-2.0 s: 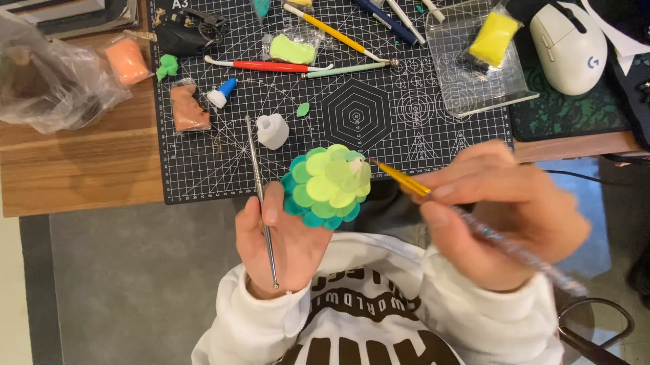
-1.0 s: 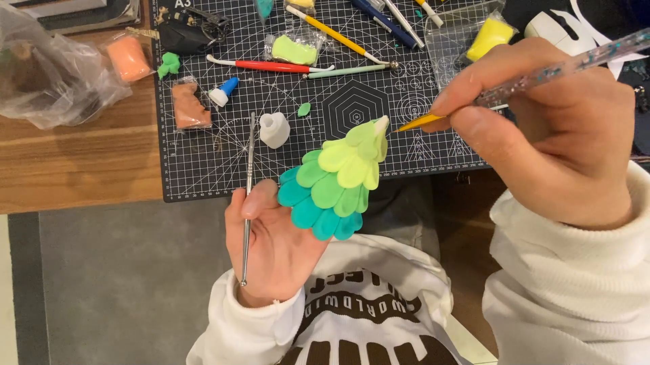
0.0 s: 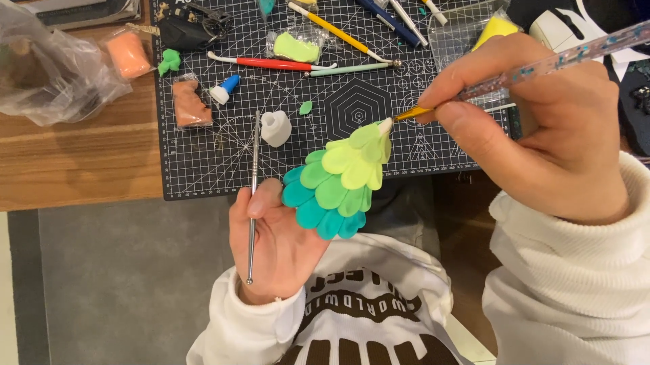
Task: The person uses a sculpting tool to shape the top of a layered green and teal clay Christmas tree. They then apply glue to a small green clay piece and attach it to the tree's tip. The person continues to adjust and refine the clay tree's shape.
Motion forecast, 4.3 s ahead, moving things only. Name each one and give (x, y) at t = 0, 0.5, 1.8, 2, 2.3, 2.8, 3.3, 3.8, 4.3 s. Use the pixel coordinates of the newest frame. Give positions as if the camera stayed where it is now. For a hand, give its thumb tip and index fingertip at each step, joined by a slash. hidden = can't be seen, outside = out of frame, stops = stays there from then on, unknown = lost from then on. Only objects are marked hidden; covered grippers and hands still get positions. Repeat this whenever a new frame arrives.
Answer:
right hand: (447, 97)/(530, 144) (471, 87)/(460, 83) (488, 86)/(474, 75) (465, 85)/(453, 79) (453, 90)/(501, 125) (440, 94)/(445, 105) (451, 80)/(458, 82) (437, 90)/(445, 93) (448, 75)/(454, 82)

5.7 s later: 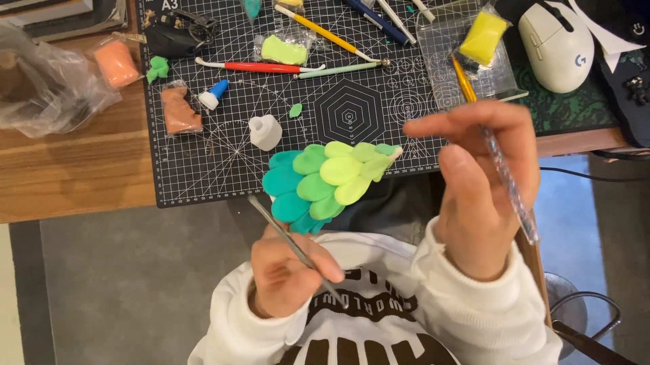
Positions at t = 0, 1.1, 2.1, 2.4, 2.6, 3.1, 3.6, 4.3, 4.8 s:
layered green clay tree: (323, 182) (323, 186) (326, 184) (325, 184) (324, 183) (345, 181) (398, 157) (374, 126) (371, 134)
metal ball-tip sculpting tool: (296, 247) (319, 260) (313, 252) (312, 249) (313, 250) (311, 242) (350, 181) (332, 142) (344, 151)
glitter-handled fine brush: (494, 149) (480, 143) (473, 142) (472, 140) (476, 141) (480, 128) (541, 147) (498, 159) (478, 152)
left hand: (315, 270)/(334, 275) (331, 274)/(347, 276) (328, 271)/(343, 275) (328, 270)/(343, 272) (328, 268)/(344, 271) (325, 249)/(343, 266) (349, 179)/(362, 204) (324, 130)/(343, 153) (337, 137)/(352, 160)
right hand: (445, 147)/(456, 120) (428, 156)/(434, 133) (433, 163)/(429, 138) (434, 160)/(432, 134) (436, 156)/(434, 132) (449, 163)/(450, 103) (490, 160)/(523, 109) (463, 157)/(477, 127) (443, 151)/(452, 126)

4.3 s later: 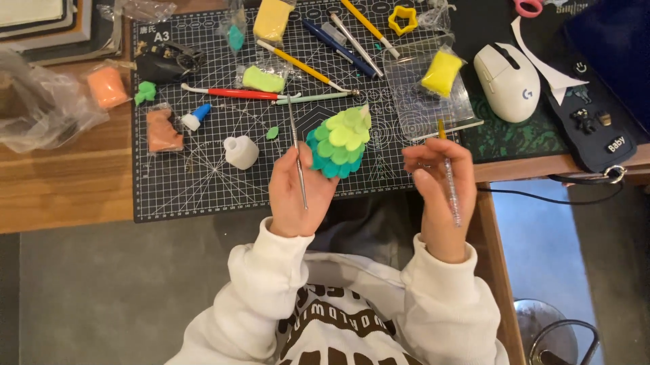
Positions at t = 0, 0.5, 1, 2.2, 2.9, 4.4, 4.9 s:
layered green clay tree: (339, 142) (339, 150) (343, 147) (336, 152) (313, 162) stops
metal ball-tip sculpting tool: (298, 154) (310, 164) (308, 174) (305, 174) (232, 187) (39, 216) (81, 191)
glitter-handled fine brush: (449, 172) (432, 166) (431, 144) (381, 150) (418, 180) (193, 177) (212, 181)
white glue bottle: (241, 152) (241, 152) (241, 152) (241, 152) (241, 152) (134, 204) (163, 202)
blue and white nozzle cap: (196, 117) (196, 117) (196, 117) (196, 117) (196, 117) (190, 172) (204, 181)
left hand: (290, 143)/(307, 164) (303, 150)/(317, 172) (300, 168)/(317, 182) (308, 176)/(319, 194) (242, 230)/(242, 235) (118, 213)/(76, 234) (149, 211)/(105, 221)
right hand: (418, 171)/(431, 144) (401, 165)/(409, 143) (397, 143)/(406, 120) (328, 164)/(370, 117) (374, 179)/(401, 148) (170, 183)/(169, 182) (189, 193)/(195, 191)

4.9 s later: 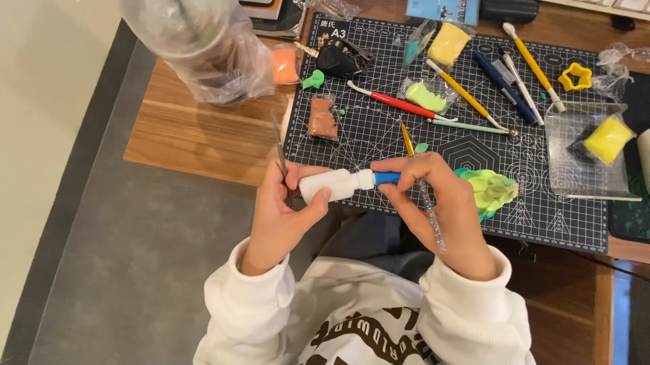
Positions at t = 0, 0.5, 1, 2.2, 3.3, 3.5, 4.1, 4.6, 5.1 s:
metal ball-tip sculpting tool: (281, 157) (291, 158) (308, 160) (288, 201) (309, 188) (295, 182) (284, 196) (323, 217) (281, 194)
glitter-handled fine brush: (422, 186) (435, 185) (432, 211) (445, 193) (446, 191) (439, 186) (429, 175) (416, 188) (386, 174)
white glue bottle: (329, 186) (342, 191) (341, 207) (349, 213) (354, 208) (347, 203) (334, 195) (338, 197) (308, 174)
blue and white nozzle cap: (379, 178) (394, 182) (391, 199) (397, 183) (400, 185) (396, 178) (383, 172) (379, 178) (336, 164)
left hand: (327, 192)/(291, 189) (337, 192)/(301, 187) (332, 197)/(307, 199) (340, 220)/(314, 234) (336, 203)/(319, 219) (338, 201)/(310, 217) (336, 202)/(301, 223) (344, 204)/(308, 226) (310, 177)/(277, 206)
right hand: (387, 189)/(406, 190) (390, 198)/(421, 193) (398, 209)/(424, 222) (396, 201)/(439, 202) (394, 198)/(439, 195) (390, 194)/(433, 192) (378, 185)/(421, 176) (374, 183)/(410, 189) (343, 175)/(373, 169)

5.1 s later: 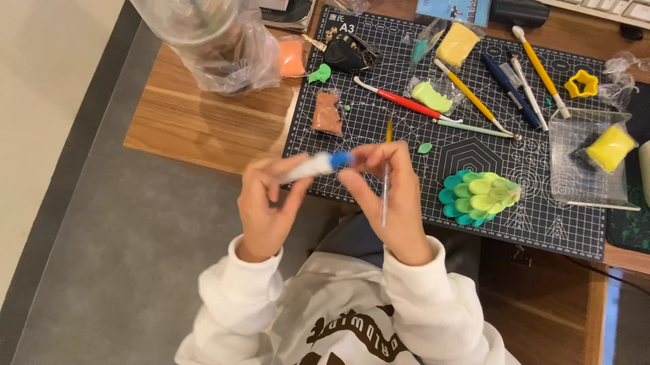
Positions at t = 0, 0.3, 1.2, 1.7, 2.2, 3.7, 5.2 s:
metal ball-tip sculpting tool: (279, 188) (249, 126) (340, 150) (358, 152) (368, 145) (364, 126) (347, 151)
glitter-handled fine brush: (387, 172) (385, 140) (365, 151) stops
white glue bottle: (308, 168) (271, 125) (262, 116) stops
blue and white nozzle cap: (337, 160) (269, 117) (251, 99) stops
left hand: (309, 172)/(276, 200) (275, 134)/(256, 153) (325, 169)/(333, 163) (354, 163)/(354, 149) (356, 156)/(356, 144) (361, 150)/(360, 123) (412, 160)/(420, 145)
right hand: (344, 171)/(374, 167) (378, 151)/(373, 139) (382, 214)/(369, 196) (401, 262)/(387, 252) (401, 261)/(387, 254) (614, 276)/(608, 265) (586, 274)/(582, 264)

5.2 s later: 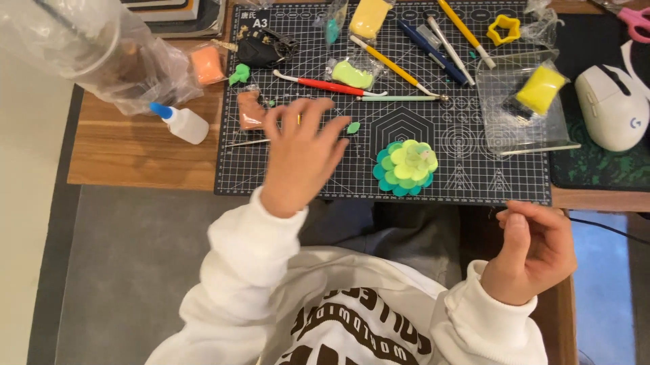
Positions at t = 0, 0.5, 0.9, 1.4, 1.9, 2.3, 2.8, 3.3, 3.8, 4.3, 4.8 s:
small green clay leaf: (352, 128) (387, 202) (409, 241) (408, 235) (408, 229) (372, 223) (361, 126) (366, 134) stops
tiny green clay bit: hidden hidden hidden hidden hidden (410, 237) (441, 243) (439, 243) (437, 242) (436, 241) hidden
left hand: (340, 137)/(342, 120) (378, 199)/(382, 195) (407, 252)/(414, 241) (413, 227)/(415, 224) (404, 232)/(411, 222) (371, 215)/(375, 220) (348, 130)/(360, 115) (406, 223)/(416, 220) (407, 221)/(417, 215) (417, 239)/(421, 227) (387, 227)/(385, 223)
right hand: (519, 216)/(515, 208) (429, 241)/(434, 219) (416, 238)/(417, 242) (417, 226)/(411, 228) (416, 229)/(402, 233) (413, 235)/(408, 240) (437, 242)/(435, 237) (454, 223)/(430, 230) (446, 214)/(432, 209) (448, 230)/(415, 244) (391, 225)/(385, 219)

